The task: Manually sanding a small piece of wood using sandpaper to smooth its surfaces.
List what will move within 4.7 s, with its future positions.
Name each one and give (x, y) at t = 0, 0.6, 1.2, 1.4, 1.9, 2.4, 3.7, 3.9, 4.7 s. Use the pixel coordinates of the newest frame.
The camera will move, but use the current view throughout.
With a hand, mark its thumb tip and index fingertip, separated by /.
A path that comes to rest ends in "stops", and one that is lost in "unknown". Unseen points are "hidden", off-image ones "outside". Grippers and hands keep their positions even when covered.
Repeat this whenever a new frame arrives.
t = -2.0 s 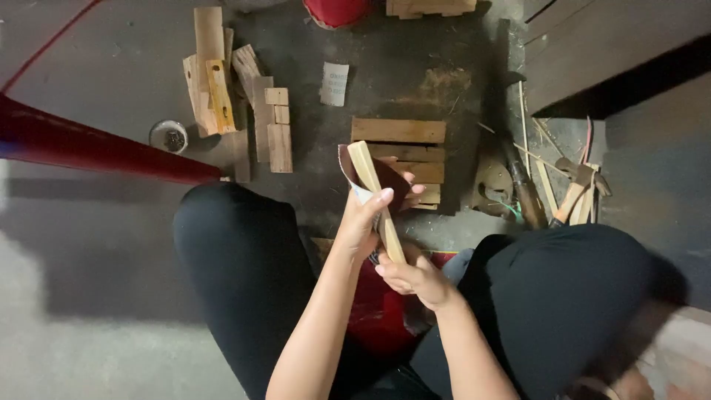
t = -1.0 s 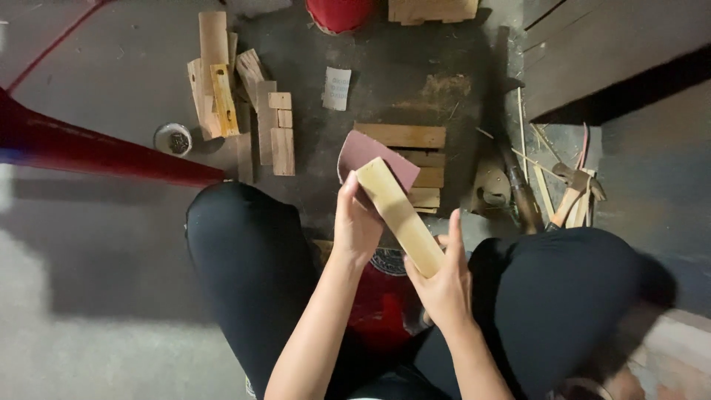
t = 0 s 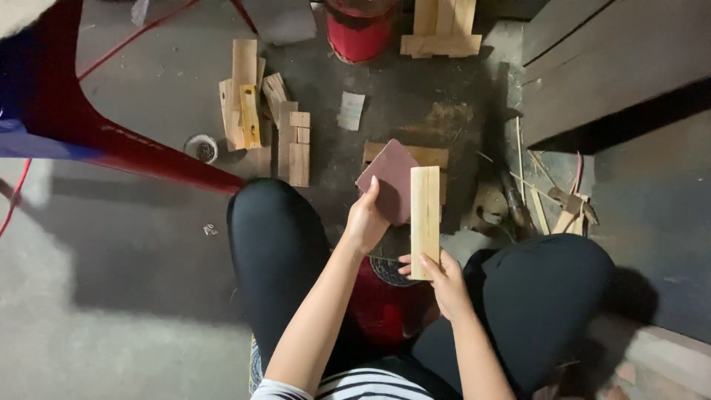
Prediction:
small pale wooden slat: (424, 223) (406, 226) (410, 218) (413, 215) (411, 222) (418, 218) (408, 215) (416, 211) (450, 208)
maroon sandpaper sheet: (391, 181) (395, 177) (402, 177) (403, 179) (399, 187) (402, 193) (403, 182) (392, 185) (396, 191)
left hand: (377, 176)/(384, 169) (375, 182)/(392, 177) (380, 175)/(403, 178) (380, 175)/(402, 177) (376, 181)/(397, 176) (379, 174)/(397, 169) (375, 172)/(401, 173) (380, 169)/(410, 167) (371, 176)/(393, 178)
right hand: (421, 254)/(417, 245) (402, 256)/(413, 224) (402, 252)/(415, 223) (404, 250)/(419, 221) (404, 255)/(416, 224) (411, 255)/(427, 223) (399, 251)/(415, 217) (402, 243)/(420, 212) (433, 236)/(457, 213)

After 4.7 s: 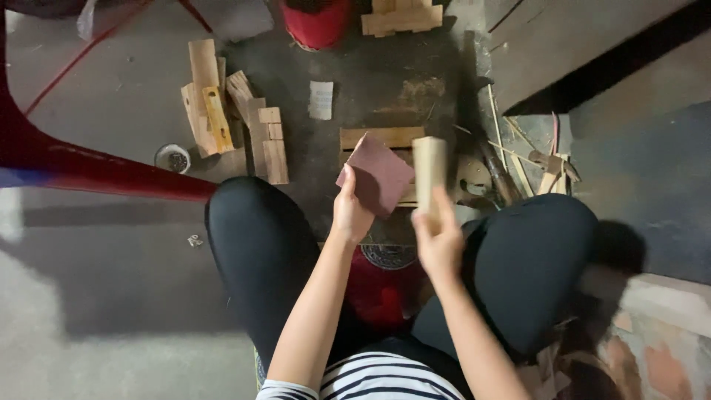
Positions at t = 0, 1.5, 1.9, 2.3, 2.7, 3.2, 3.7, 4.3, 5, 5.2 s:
small pale wooden slat: (430, 184) (408, 164) (406, 197) (406, 214) (399, 213) (393, 203) (412, 192) (392, 180) (407, 215) (418, 213)
maroon sandpaper sheet: (375, 174) (437, 163) (427, 179) (451, 163) (422, 162) (437, 174) (414, 172) (434, 173) stops
left hand: (347, 163)/(371, 162) (397, 200)/(388, 182) (398, 209)/(403, 204) (395, 225)/(406, 219) (390, 225)/(402, 214) (379, 216)/(388, 200) (408, 221)/(406, 192) (389, 206)/(387, 175) (389, 214)/(420, 240) (398, 210)/(425, 238)
right hand: (417, 214)/(438, 188) (437, 169)/(450, 169) (435, 172)/(432, 165) (459, 138)/(453, 129) (410, 176)/(418, 142) (451, 168)/(440, 163) (445, 161)/(421, 161) (467, 159)/(436, 151) (474, 160)/(421, 153) (470, 159)/(418, 154)

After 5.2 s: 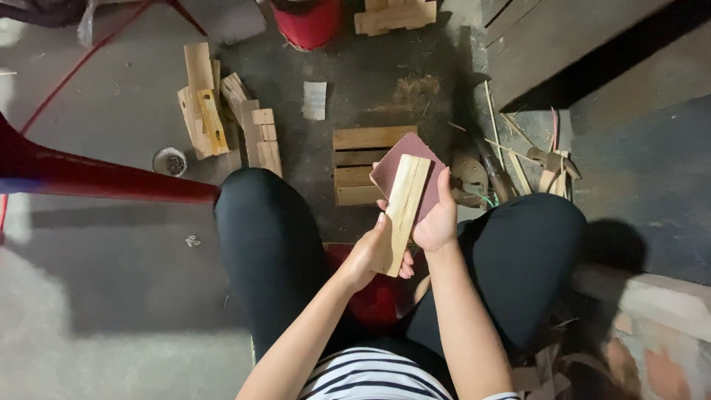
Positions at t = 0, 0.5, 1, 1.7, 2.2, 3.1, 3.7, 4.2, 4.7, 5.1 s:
small pale wooden slat: (402, 214) (420, 219) (377, 192) (405, 195) (411, 200) (405, 198) (393, 186) (394, 194) (403, 199) (386, 189)
maroon sandpaper sheet: (413, 176) (411, 165) (419, 177) (425, 167) (410, 162) (420, 167) (424, 171) (430, 180) (423, 166) (431, 176)
left hand: (381, 212)/(409, 240) (402, 222)/(415, 243) (364, 202)/(376, 201) (391, 223)/(400, 220) (407, 238)/(390, 219) (405, 235)/(382, 225) (393, 226)/(363, 205) (393, 232)/(375, 219) (399, 239)/(374, 221) (392, 227)/(379, 217)
right hand: (450, 160)/(399, 156) (446, 163)/(405, 159) (443, 166)/(418, 153) (435, 162)/(423, 149) (440, 163)/(419, 155) (450, 156)/(432, 138) (441, 157)/(418, 147) (448, 161)/(423, 154) (456, 168)/(419, 158) (460, 161)/(434, 153)

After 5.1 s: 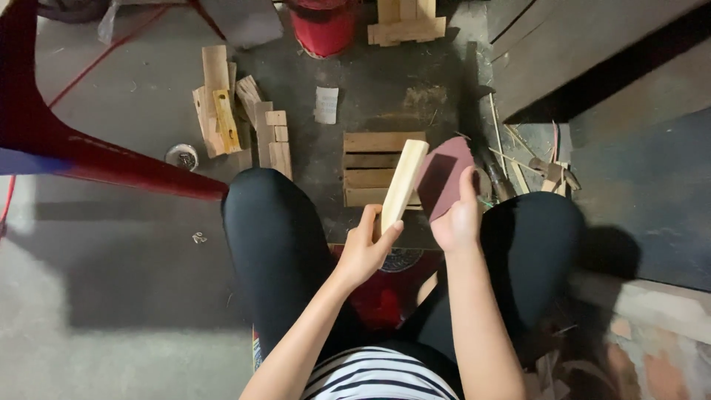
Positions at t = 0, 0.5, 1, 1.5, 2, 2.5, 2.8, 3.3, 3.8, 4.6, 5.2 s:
small pale wooden slat: (401, 189) (415, 213) (425, 196) (386, 184) (395, 205) (394, 188) (398, 183) (410, 194) (393, 185) (404, 179) (402, 191)
maroon sandpaper sheet: (444, 178) (430, 162) (439, 165) (448, 153) (415, 147) (466, 144) (431, 171) (419, 171) (414, 172) (417, 159) (426, 165)
left hand: (406, 225)/(392, 216) (407, 234)/(414, 225) (412, 237)/(417, 206) (377, 216)/(379, 190) (389, 232)/(391, 209) (377, 226)/(381, 202) (379, 215)/(389, 193) (408, 237)/(385, 203) (398, 228)/(374, 201) (398, 225)/(379, 198) (402, 235)/(392, 206)
right hand: (473, 164)/(447, 156) (446, 168)/(424, 162) (461, 161)/(445, 155) (464, 152)/(470, 151) (406, 160)/(409, 125) (466, 140)/(469, 120) (464, 156)/(450, 131) (466, 156)/(445, 131) (454, 156)/(432, 136) (457, 158)/(425, 144) (464, 163)/(427, 151)

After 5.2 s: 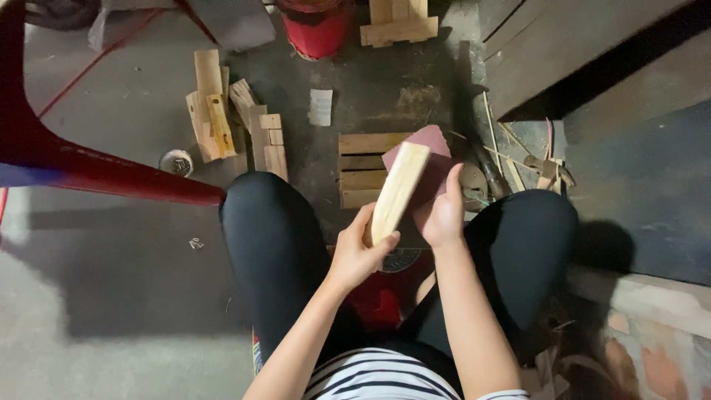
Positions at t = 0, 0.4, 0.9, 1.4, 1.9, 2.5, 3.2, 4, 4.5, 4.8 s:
small pale wooden slat: (398, 192) (407, 186) (421, 188) (373, 166) (345, 167) (373, 196) (402, 183) (404, 200) stops
maroon sandpaper sheet: (421, 166) (419, 161) (407, 164) (419, 166) (414, 189) (429, 195) (409, 173) (403, 176) (404, 172) (407, 170)
left hand: (399, 236)/(389, 207) (392, 228)/(382, 196) (406, 238)/(402, 219) (372, 200)/(368, 172) (368, 192)/(350, 160) (275, 196)/(323, 199) (402, 222)/(378, 196) (408, 249)/(391, 227) (414, 252)/(395, 231) (403, 244)/(386, 228)
right hand: (460, 163)/(422, 152) (460, 163)/(420, 153) (437, 154)/(414, 145) (459, 160)/(427, 149) (442, 170)/(409, 172) (439, 192)/(434, 186) (440, 151)/(413, 134) (427, 165)/(401, 150) (413, 173)/(393, 155) (423, 161)/(401, 152)

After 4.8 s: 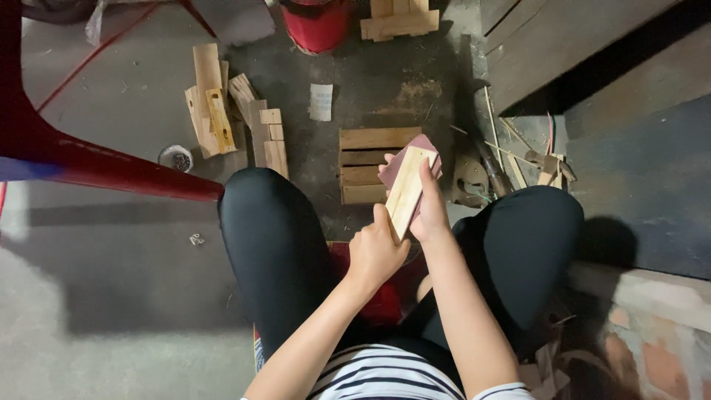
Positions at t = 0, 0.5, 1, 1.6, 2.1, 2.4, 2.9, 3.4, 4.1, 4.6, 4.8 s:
small pale wooden slat: (407, 194) (408, 188) (414, 186) (393, 171) (396, 181) (403, 191) (400, 190) (394, 194) (401, 175) stops
maroon sandpaper sheet: (409, 167) (411, 170) (423, 156) (454, 153) (430, 163) (421, 159) (428, 125) (411, 124) (426, 131) (421, 159) (421, 158)
left hand: (405, 241)/(388, 225) (402, 238)/(387, 221) (402, 239)/(389, 217) (404, 217)/(380, 201) (417, 218)/(388, 203) (412, 225)/(391, 205) (397, 224)/(396, 198) (403, 220)/(397, 186) (387, 202)/(396, 178) (401, 216)/(379, 184) (400, 217)/(376, 184)
right hand: (426, 158)/(403, 149) (448, 149)/(399, 144) (453, 152)/(446, 136) (488, 142)/(457, 129) (457, 141)/(412, 135) (448, 153)/(412, 146) (424, 134)/(420, 102) (408, 145)/(411, 110) (414, 153)/(425, 115) (457, 142)/(428, 128) (461, 145)/(424, 132)

